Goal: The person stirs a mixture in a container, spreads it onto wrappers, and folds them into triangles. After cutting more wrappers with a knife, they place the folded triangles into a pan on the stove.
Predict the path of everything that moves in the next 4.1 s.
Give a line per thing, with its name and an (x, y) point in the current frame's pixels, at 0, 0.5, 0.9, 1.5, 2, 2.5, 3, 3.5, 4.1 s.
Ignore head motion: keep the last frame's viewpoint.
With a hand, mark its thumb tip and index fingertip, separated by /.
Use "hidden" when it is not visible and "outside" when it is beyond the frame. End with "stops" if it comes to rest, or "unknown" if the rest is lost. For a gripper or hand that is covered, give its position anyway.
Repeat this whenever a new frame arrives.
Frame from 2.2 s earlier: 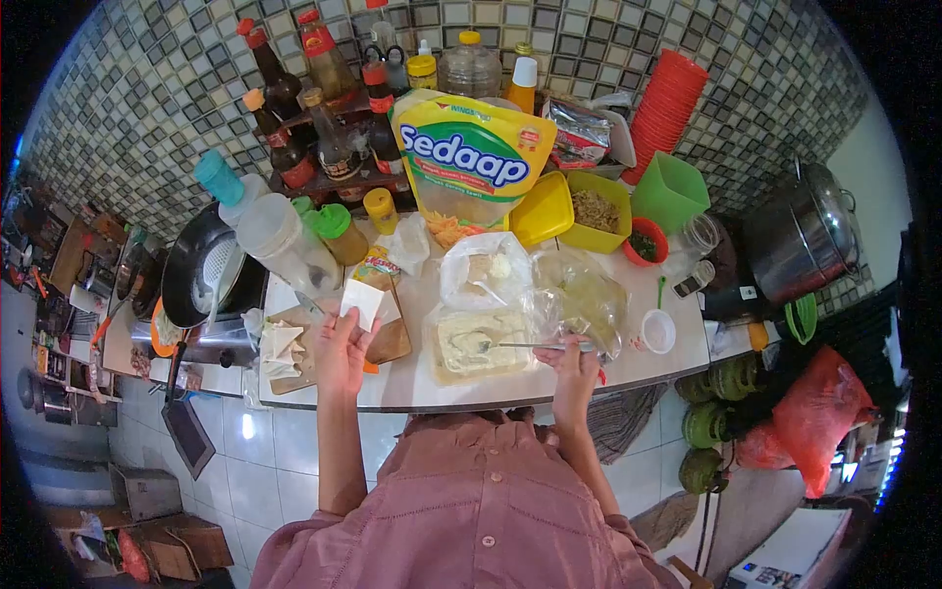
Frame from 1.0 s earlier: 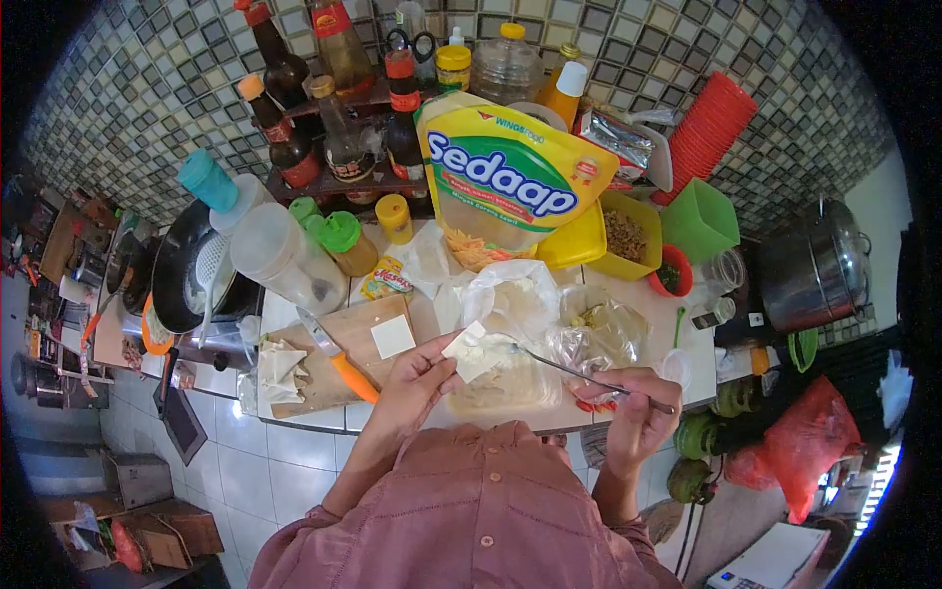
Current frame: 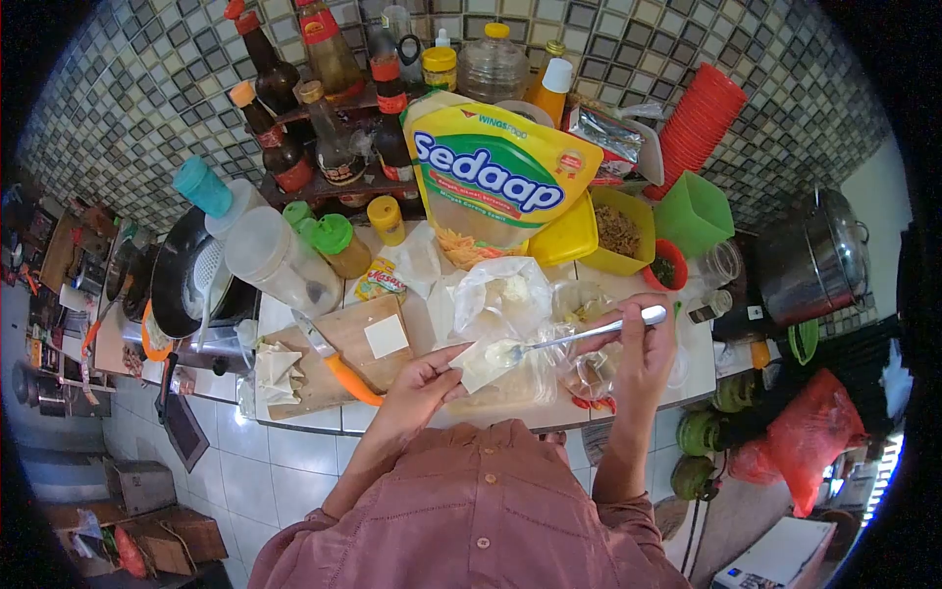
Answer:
metal fork: (580, 336) (558, 358) (590, 345) stops
small square wonton wrapper: (481, 362) (468, 342) (485, 349) (486, 346) (477, 345) stops
left hand: (461, 371)/(471, 344) (448, 351)/(457, 325) (461, 356)/(470, 329) (464, 362)/(470, 331) (462, 374)/(472, 331) (472, 381)/(474, 324) (460, 362)/(471, 339) (482, 372)/(483, 343) (472, 362)/(480, 353)
right hand: (633, 308)/(625, 309) (606, 342)/(608, 336) (543, 367)/(552, 348) (516, 357)/(518, 347) (494, 371)/(496, 357) (481, 375)/(485, 361) (513, 350)/(521, 331) (499, 350)/(496, 350) (502, 345)/(501, 352)

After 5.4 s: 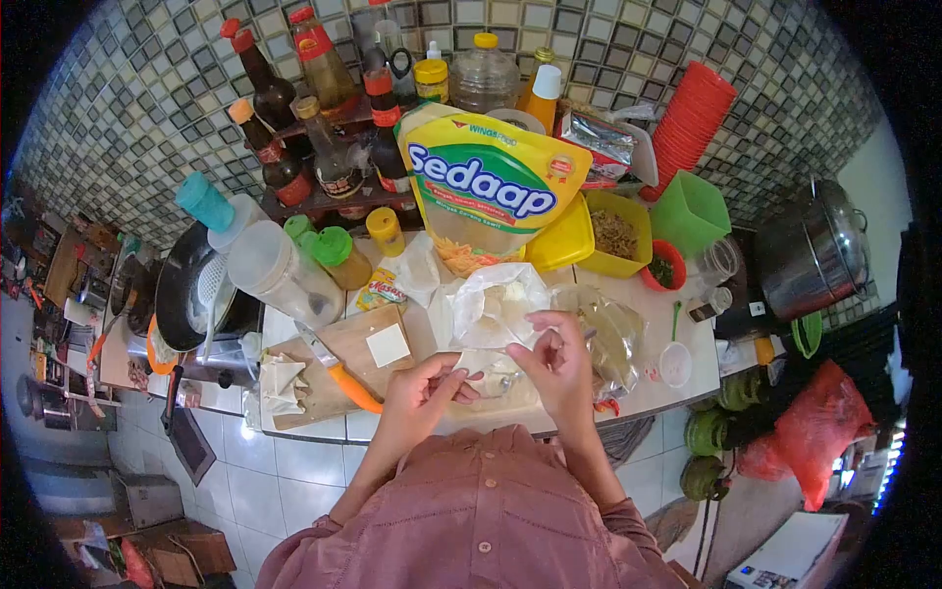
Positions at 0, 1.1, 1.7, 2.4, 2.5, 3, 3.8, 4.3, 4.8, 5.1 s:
metal fork: (518, 377) (518, 377) (518, 377) (518, 377) (518, 377) (534, 367) (566, 364) (556, 366) (535, 367) (562, 363)
small square wonton wrapper: (477, 362) (441, 347) (321, 339) hidden hidden hidden hidden hidden hidden hidden
small square wonton wrapper: (387, 345) (387, 345) (387, 345) (387, 345) (387, 345) (387, 345) (387, 344) (388, 348) (394, 334) (433, 347)
left hand: (461, 375)/(471, 361) (428, 359)/(437, 351) (307, 347)/(316, 344) (321, 353)/(305, 335) (361, 355)/(346, 331) (385, 365)/(374, 338) (389, 363)/(377, 334) (382, 348)/(375, 340) (381, 338)/(381, 329) (418, 357)/(421, 341)
right hand: (507, 354)/(530, 324) (557, 391)/(556, 395) (577, 387)/(571, 382) (572, 373)/(570, 371) (572, 365)/(569, 365) (565, 357)/(564, 359) (595, 358)/(594, 361) (589, 360)/(585, 362) (579, 357)/(572, 362) (617, 354)/(610, 354)

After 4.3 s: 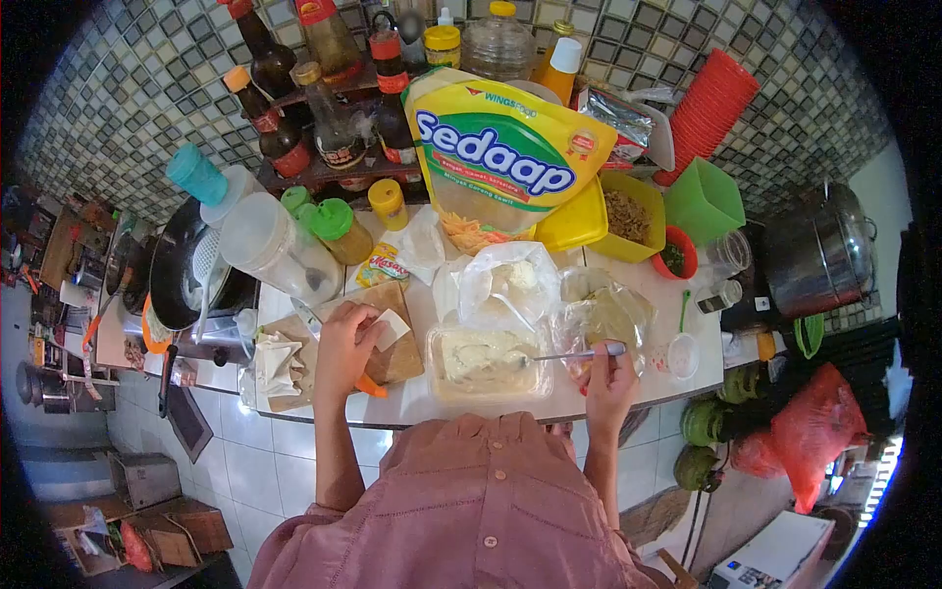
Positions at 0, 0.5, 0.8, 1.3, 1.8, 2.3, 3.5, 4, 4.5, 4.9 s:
metal fork: (568, 355) (546, 355) (576, 352) (561, 347) (579, 353) (564, 363) (557, 377) (583, 366) (568, 362) (590, 350)
small square wonton wrapper: (389, 328) (396, 314) (436, 329) (471, 345) (472, 340) (471, 335) (477, 337) (474, 328) (470, 331) (499, 362)
left hand: (382, 328)/(375, 319) (382, 319)/(382, 309) (420, 339)/(423, 322) (452, 362)/(459, 332) (451, 358)/(458, 329) (450, 350)/(458, 324) (447, 345)/(459, 323) (457, 345)/(464, 317) (456, 346)/(456, 311) (479, 372)/(491, 340)
right hand: (600, 348)/(595, 350) (589, 344)/(581, 349) (629, 344)/(621, 344) (621, 341)/(611, 343) (634, 364)/(627, 358) (613, 386)/(610, 375) (586, 417)/(601, 420) (646, 407)/(643, 386) (603, 358)/(606, 352) (545, 346)/(544, 341)

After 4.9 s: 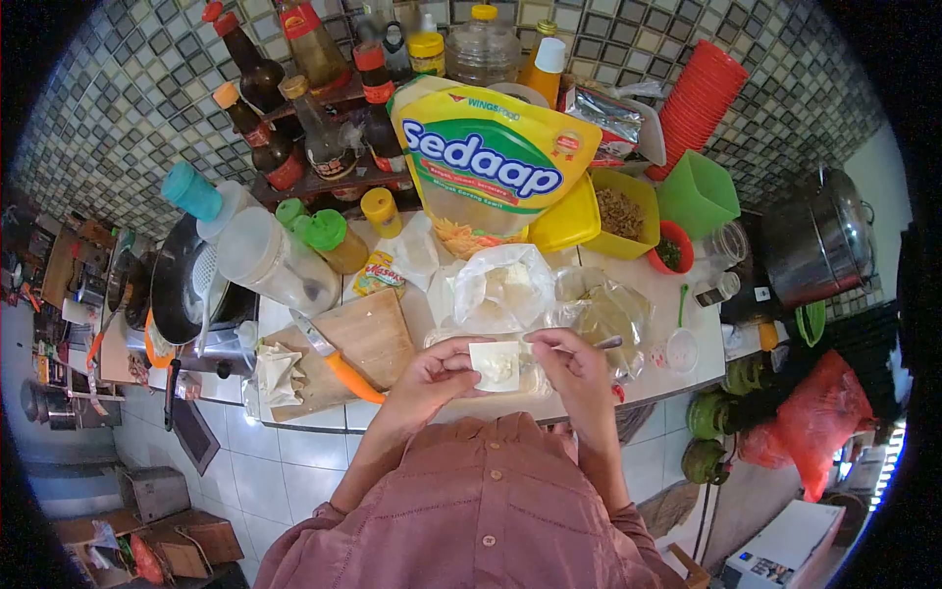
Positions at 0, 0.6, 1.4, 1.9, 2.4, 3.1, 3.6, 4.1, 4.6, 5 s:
small square wonton wrapper: (495, 365) (488, 359) (476, 360) (476, 351) (486, 352) (482, 360) (319, 336) (261, 355) hidden hidden
left hand: (475, 376)/(486, 344) (473, 374)/(479, 335) (481, 372)/(481, 342) (476, 357)/(472, 345) (469, 355)/(472, 349) (469, 360)/(475, 348) (305, 340)/(305, 331) (262, 348)/(257, 342) (412, 340)/(398, 346) (250, 348)/(258, 354)
right hand: (539, 347)/(538, 342) (510, 352)/(514, 350) (501, 362)/(505, 353) (497, 366)/(500, 358) (501, 360)/(499, 358) (498, 368)/(497, 365) (508, 382)/(507, 381) (564, 357)/(561, 352) (515, 363)/(532, 323) (555, 359)/(560, 349)

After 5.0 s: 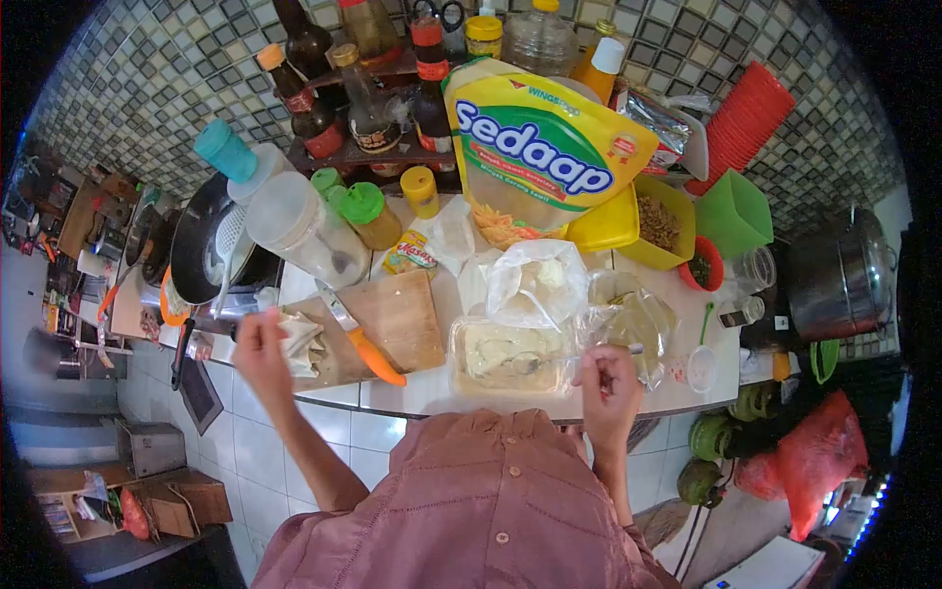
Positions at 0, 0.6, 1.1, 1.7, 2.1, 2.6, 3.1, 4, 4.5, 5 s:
orange-handled knife: (356, 334) (356, 334) (356, 334) (356, 334) (356, 334) (356, 334) (352, 326) (438, 341) (481, 349) (430, 368)
large square wrapper sheet: hidden hidden hidden hidden hidden hidden (264, 363) (210, 330) (353, 289) (372, 322)
left hand: (272, 315)/(280, 323) (231, 380)/(233, 382) (294, 390)/(289, 373) (285, 382)/(276, 370) (281, 381)/(277, 377) (282, 380)/(278, 377) (275, 382)/(273, 379) (188, 345)/(187, 336) (330, 319)/(327, 308) (383, 396)/(386, 367)
right hand: (584, 360)/(590, 351) (417, 406)/(420, 386) (355, 382)/(353, 362) (358, 372)/(362, 353) (360, 373)/(367, 354) (359, 371)/(368, 353) (357, 366)/(364, 349) (422, 382)/(436, 365) (470, 390)/(481, 376) (426, 407)/(438, 407)

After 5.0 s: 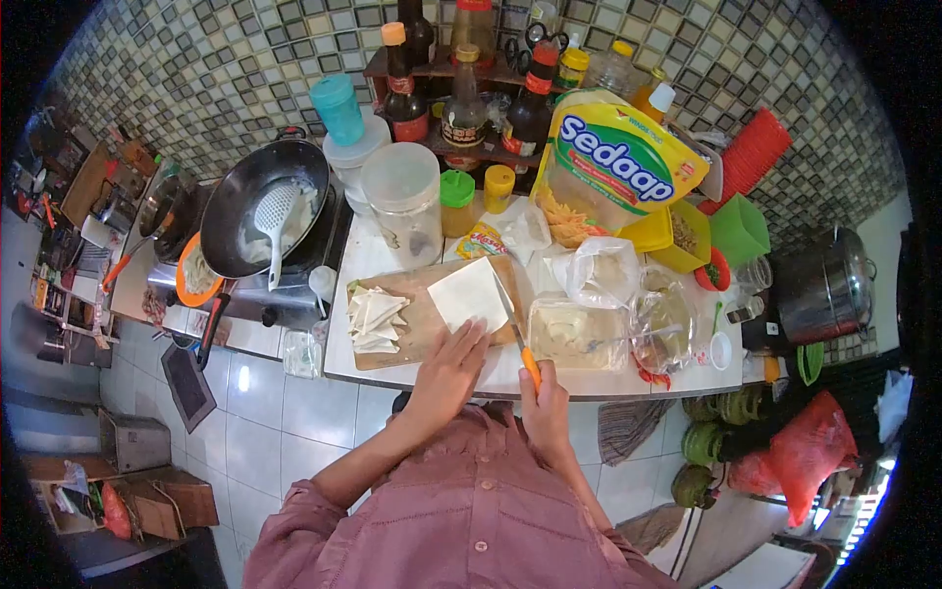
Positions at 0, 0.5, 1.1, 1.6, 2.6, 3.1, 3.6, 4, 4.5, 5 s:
orange-handled knife: (521, 340) (511, 339) (495, 341) (494, 340) (491, 334) (490, 331) (492, 342) (492, 331) (486, 317) (483, 299)
left hand: (480, 366)/(486, 337) (470, 350)/(489, 324) (457, 329)/(453, 295) (466, 309)/(463, 274) stops
right hand: (525, 372)/(532, 374) (515, 371)/(522, 369) (496, 376)/(509, 378) (495, 374)/(510, 378) (491, 362)/(503, 367) (490, 363)/(505, 367) (490, 373)/(507, 376) (492, 359)/(508, 357) (487, 340)/(502, 343) (486, 320)/(501, 322)

